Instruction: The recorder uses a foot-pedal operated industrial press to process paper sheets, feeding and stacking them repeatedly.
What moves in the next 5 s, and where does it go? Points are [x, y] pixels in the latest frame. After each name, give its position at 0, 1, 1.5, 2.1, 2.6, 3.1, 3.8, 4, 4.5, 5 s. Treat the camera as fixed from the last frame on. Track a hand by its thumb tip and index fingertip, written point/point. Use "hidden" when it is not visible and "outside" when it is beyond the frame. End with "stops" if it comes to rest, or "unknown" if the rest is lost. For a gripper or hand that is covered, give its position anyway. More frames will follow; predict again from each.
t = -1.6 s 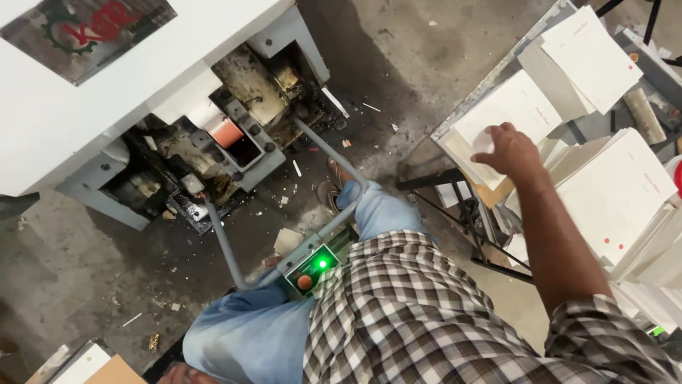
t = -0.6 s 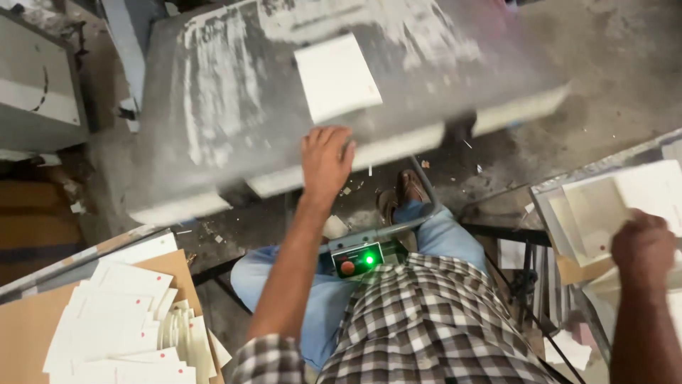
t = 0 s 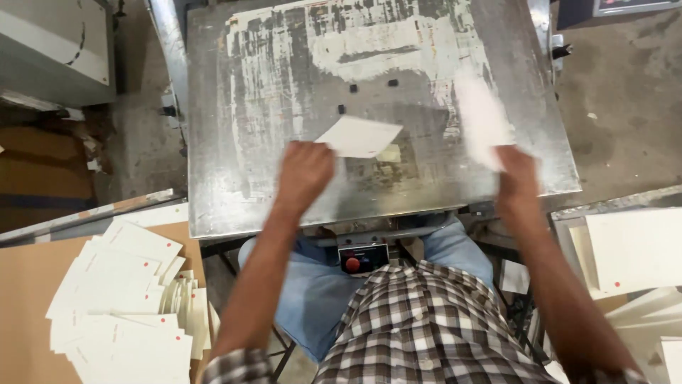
white printed paper sheet: [359, 138] [125, 352] [129, 348] stops
white printed paper sheet: [482, 117] [371, 121] [371, 124] [369, 91] hidden hidden hidden [369, 87] [363, 139] [55, 321]
white printed paper sheet: [637, 250] [637, 250] [637, 250] [637, 250] [637, 250] [642, 237] [664, 232] [616, 203] [471, 114] [373, 126]
left hand: [324, 162]/[324, 161] [175, 345]/[180, 351] [197, 331]/[185, 329] [227, 305]/[217, 296] [239, 270]/[234, 265] [252, 269]/[250, 261] [346, 161]/[349, 153] [370, 141]/[367, 125] [339, 170]/[342, 161] [61, 383]/[70, 379]
right hand: [505, 173]/[498, 155] [395, 160]/[381, 145] [383, 174]/[379, 145] [369, 116]/[380, 89] [533, 199]/[549, 194] [576, 253]/[605, 239] [643, 262]/[640, 256] unknown

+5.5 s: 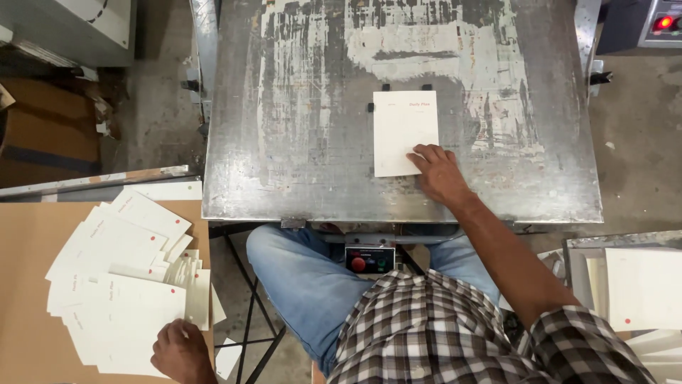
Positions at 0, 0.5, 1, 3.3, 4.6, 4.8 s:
white printed paper sheet: [406, 133] [404, 134] [412, 120] [408, 134] [123, 334] [131, 338]
white printed paper sheet: [646, 288] [646, 288] [646, 288] hidden [401, 131] [401, 132]
left hand: [182, 323]/[182, 326] [202, 319]/[191, 317] [230, 300]/[221, 291] [394, 178]/[397, 169] [171, 332]/[173, 336] [174, 329]/[168, 333]
right hand: [425, 173]/[412, 154] [407, 183]/[411, 148] [401, 123]/[413, 112] unknown

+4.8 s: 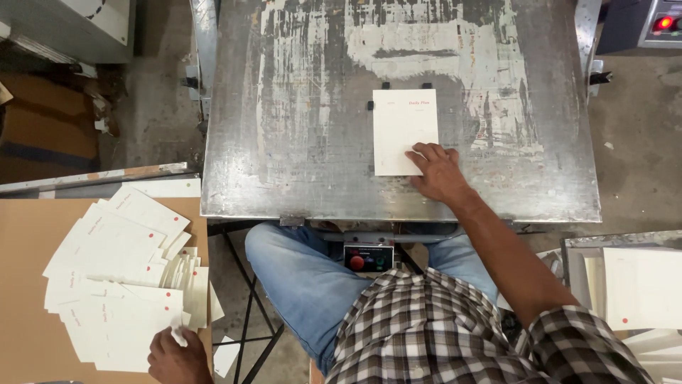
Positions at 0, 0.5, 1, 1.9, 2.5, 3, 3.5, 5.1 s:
white printed paper sheet: [406, 131] [405, 133] [423, 50] hidden hidden [417, 131] [414, 133] hidden
white printed paper sheet: [645, 288] [645, 288] [645, 288] [658, 272] [651, 273] [678, 285] [678, 285] outside
left hand: [180, 329]/[174, 333] [227, 306]/[217, 297] [276, 273]/[270, 262] [300, 258]/[301, 248] [320, 242]/[323, 231] [399, 190]/[406, 177] [393, 181]/[394, 171] unknown
right hand: [416, 177]/[411, 153] [398, 159]/[409, 134] [427, 89]/[446, 56] [590, 279]/[624, 269] [588, 283]/[609, 270] [600, 273]/[624, 241] [596, 271]/[629, 250] [609, 259]/[626, 236]

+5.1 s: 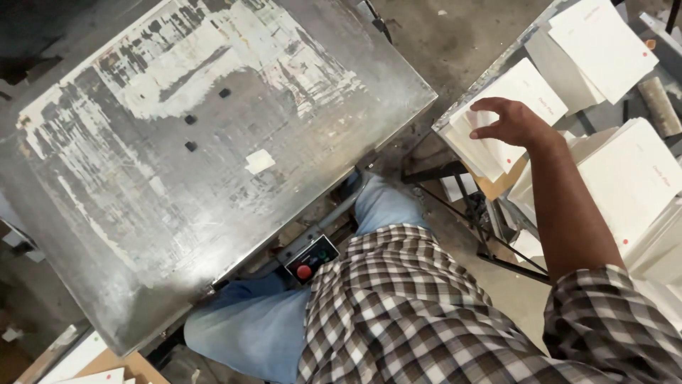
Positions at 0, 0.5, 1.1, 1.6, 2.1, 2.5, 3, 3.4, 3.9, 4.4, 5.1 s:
white printed paper sheet: [519, 107] [516, 109] [530, 90] [316, 143] [273, 156] [301, 201] [298, 211] [294, 211] [293, 205] hidden hidden
white printed paper sheet: hidden hidden hidden [516, 112] [516, 112] [516, 112] [516, 112] [526, 87] [300, 196] [305, 194] [294, 182]
right hand: [472, 137]/[474, 108] [466, 137]/[471, 107] [511, 109]/[511, 104] [363, 123]/[355, 125] [338, 176]/[327, 168] [363, 192]/[361, 181] [485, 157]/[501, 130] [513, 123]/[513, 123] [342, 235]/[330, 226] [346, 226]/[325, 215] [333, 163]/[323, 158]

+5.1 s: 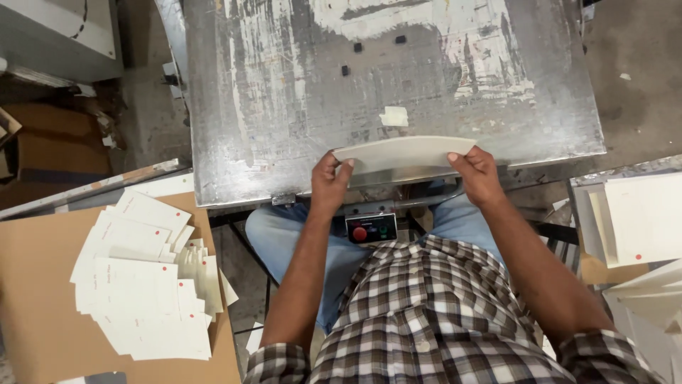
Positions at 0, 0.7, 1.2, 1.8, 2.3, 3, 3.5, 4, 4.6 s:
white printed paper sheet: [405, 155] [408, 148] [404, 160] [408, 113] [388, 96] [387, 94] [385, 98] [387, 96] [383, 46]
left hand: [352, 162]/[352, 154] [358, 165]/[359, 162] [354, 174]/[360, 168] [388, 225]/[389, 211] [390, 242]/[393, 236] [390, 249]/[392, 233] [389, 253]/[388, 248] [391, 249]/[388, 247] [387, 243]/[390, 237]
right hand: [452, 156]/[445, 147] [446, 155]/[442, 143] [440, 175]/[431, 169] [442, 148]/[424, 125] [414, 131]/[402, 112] [413, 133]/[401, 114] [391, 151]/[398, 113] [393, 139]/[402, 107] [390, 65]/[400, 39]

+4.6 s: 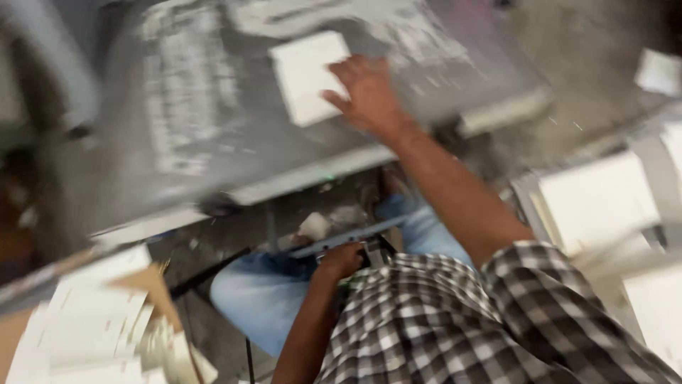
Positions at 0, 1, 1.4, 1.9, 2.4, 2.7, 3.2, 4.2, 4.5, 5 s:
white printed paper sheet: [313, 78] hidden hidden [327, 69] [324, 123] [309, 149] outside outside outside hidden
white printed paper sheet: [599, 203] [599, 203] [605, 187] [615, 189] [600, 136] [383, 132] [320, 127] [314, 131] [321, 108] hidden
left hand: [359, 260]/[361, 252] [343, 253]/[344, 240] [337, 250]/[341, 237] [349, 175]/[346, 167] [333, 169]/[338, 153] [293, 179]/[302, 163] outside [196, 360]/[181, 350] [217, 324]/[204, 309] [258, 281]/[255, 267]
right hand: [324, 94]/[329, 68] [535, 210]/[561, 195] [547, 211]/[559, 195] [563, 214]/[575, 199] [596, 186]/[588, 172] [424, 164]/[402, 148] [357, 158]/[340, 144] [339, 174]/[332, 136] [344, 144]/[343, 118] [525, 203]/[552, 188]

